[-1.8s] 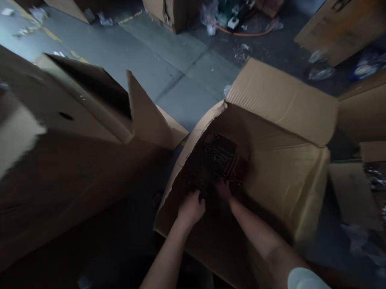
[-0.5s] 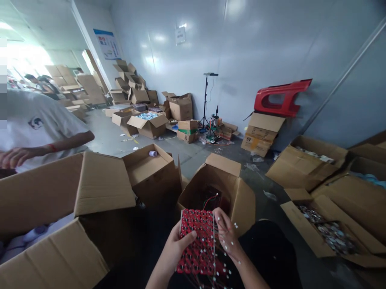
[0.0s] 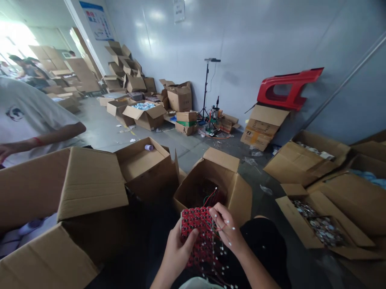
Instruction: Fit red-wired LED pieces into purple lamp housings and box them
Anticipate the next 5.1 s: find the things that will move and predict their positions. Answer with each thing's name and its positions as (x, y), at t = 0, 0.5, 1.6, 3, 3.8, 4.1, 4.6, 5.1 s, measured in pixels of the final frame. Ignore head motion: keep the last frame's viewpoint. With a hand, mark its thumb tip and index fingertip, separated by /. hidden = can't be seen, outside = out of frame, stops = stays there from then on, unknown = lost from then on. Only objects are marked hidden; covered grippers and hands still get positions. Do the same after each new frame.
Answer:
red LED circuit panel with wires: (198, 234) (201, 231) (201, 224) (197, 224) (196, 228) (196, 229) (188, 228) (194, 221)
thin white panel edge strip: (213, 233) (218, 227) (216, 217) (213, 214) (207, 213) (208, 211) (212, 205) hidden
left hand: (200, 227)/(198, 217) (200, 222)/(197, 214) (199, 215)/(195, 211) (197, 215)/(192, 211) (197, 221)/(191, 216) (195, 219)/(191, 211) (189, 217)/(184, 213) (194, 212)/(187, 207)
right hand: (211, 207)/(217, 222) (213, 206)/(217, 217) (217, 203)/(216, 215) (211, 220)/(211, 232) (209, 223)/(210, 236) (210, 227)/(205, 224) (220, 212)/(223, 223) (257, 223)/(255, 230)

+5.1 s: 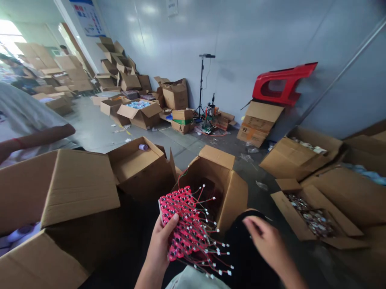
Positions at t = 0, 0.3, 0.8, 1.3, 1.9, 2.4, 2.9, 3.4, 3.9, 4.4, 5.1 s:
red LED circuit panel with wires: (183, 222) (184, 229) (186, 223) (194, 229) (204, 237) (196, 203) (192, 203) (189, 209) (188, 210) (191, 216) (193, 214)
left hand: (182, 213)/(177, 208) (186, 218)/(179, 213) (190, 222)/(181, 214) unknown
right hand: (247, 222)/(246, 229) (207, 240)/(198, 241) (198, 239)/(208, 252) (208, 236)/(210, 242) (246, 217)/(236, 208) (210, 192)/(208, 195) (205, 216)/(207, 223) (205, 220)/(210, 233) (207, 220)/(211, 232) (207, 215)/(214, 229) (210, 214)/(212, 225)

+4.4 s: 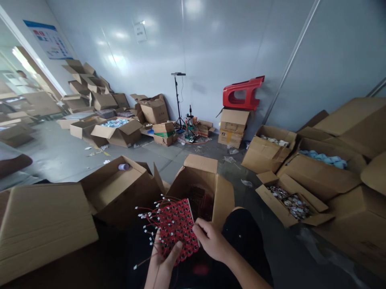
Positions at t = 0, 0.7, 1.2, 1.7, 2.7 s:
red LED circuit panel with wires: (177, 229) (179, 227) (180, 230) (178, 228) (184, 233)

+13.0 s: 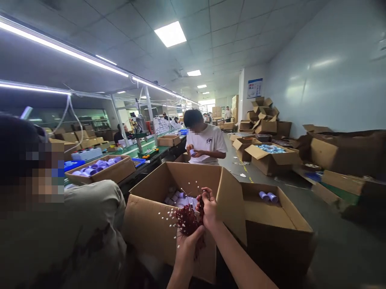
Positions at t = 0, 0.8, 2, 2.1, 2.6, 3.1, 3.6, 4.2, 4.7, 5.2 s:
red LED circuit panel with wires: (189, 220) (187, 191) (182, 193) (182, 193) (181, 197) (189, 197) (189, 200) (187, 200) stops
left hand: (203, 225)/(194, 217) (191, 189)/(192, 191) (187, 190)/(188, 190) (187, 190)/(187, 190) (186, 192)/(187, 192) (192, 196)/(192, 197) (195, 197)/(196, 198) (191, 197)/(191, 198) stops
right hand: (201, 189)/(198, 190) (196, 179)/(194, 179) (188, 189)/(188, 189) (188, 190)/(188, 189) (191, 190)/(191, 188) (194, 186)/(193, 186) (196, 184)/(196, 184) (191, 188)/(191, 188) (193, 189)/(194, 189) (190, 192)/(189, 193)

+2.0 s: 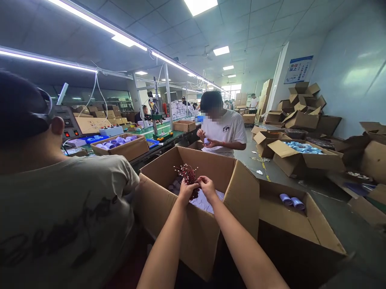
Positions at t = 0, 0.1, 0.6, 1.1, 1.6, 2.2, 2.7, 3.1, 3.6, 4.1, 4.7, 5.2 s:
red LED circuit panel with wires: (189, 178) (189, 178) (187, 182) (196, 183) (195, 186) (193, 186) (193, 187) (191, 185) (190, 187) (192, 188) (194, 187) (198, 187)
left hand: (195, 176)/(195, 177) (194, 176)/(195, 176) (193, 178)/(194, 178) (199, 184)/(199, 184) (202, 185)/(203, 186) (198, 184)/(198, 185) (198, 184)/(198, 185) (196, 183)/(197, 183) (196, 184)/(197, 185) (198, 185)/(198, 186) (199, 186)/(199, 188) (201, 189)/(201, 189)
right hand: (196, 176)/(196, 175) (196, 176)/(196, 176) (198, 177)/(200, 175) (202, 173)/(202, 173) (205, 172)/(205, 171) (199, 175)/(199, 175) (201, 177)/(202, 176) (197, 179)/(197, 179) (197, 179)/(196, 179) (200, 177)/(201, 176) (200, 177)/(200, 177) (204, 175)/(203, 175)

